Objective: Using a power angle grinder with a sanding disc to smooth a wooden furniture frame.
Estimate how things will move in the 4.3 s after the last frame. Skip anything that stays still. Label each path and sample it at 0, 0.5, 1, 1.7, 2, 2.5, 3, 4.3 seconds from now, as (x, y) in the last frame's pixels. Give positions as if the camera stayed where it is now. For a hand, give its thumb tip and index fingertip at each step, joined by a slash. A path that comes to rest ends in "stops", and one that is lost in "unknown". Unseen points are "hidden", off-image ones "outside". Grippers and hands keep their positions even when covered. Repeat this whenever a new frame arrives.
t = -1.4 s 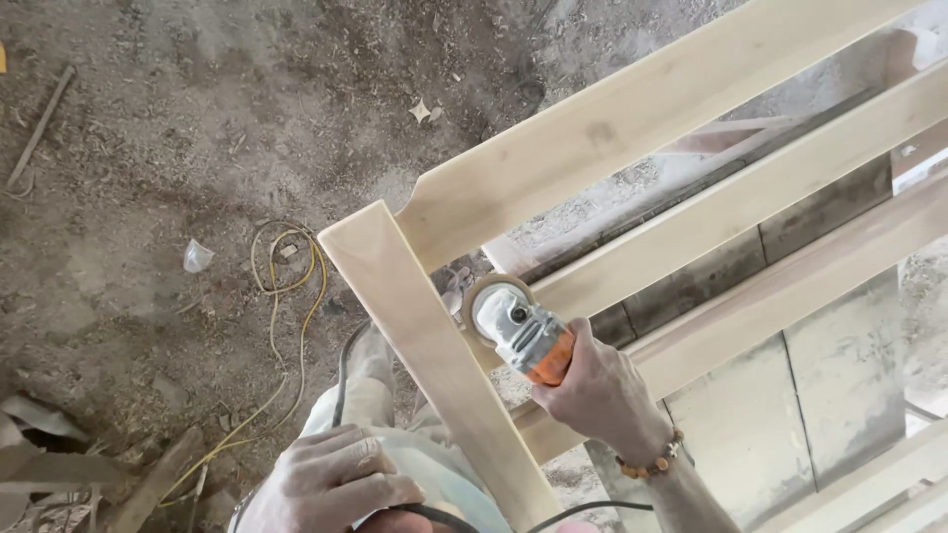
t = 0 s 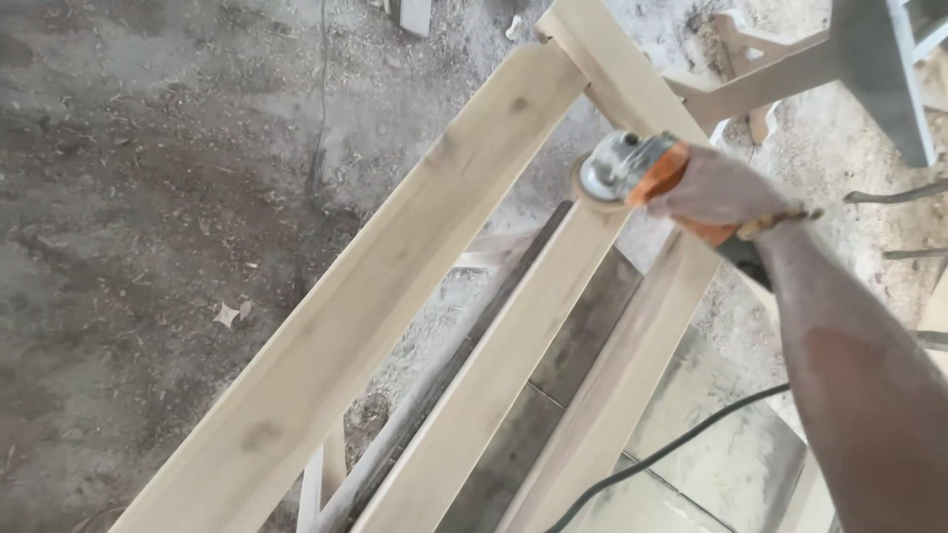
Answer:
orange and silver angle grinder: (646, 173) (615, 244) outside outside outside (211, 531) outside (565, 79)
right hand: (649, 214)/(653, 188) (623, 290)/(624, 251) outside outside outside outside outside (549, 133)/(553, 112)

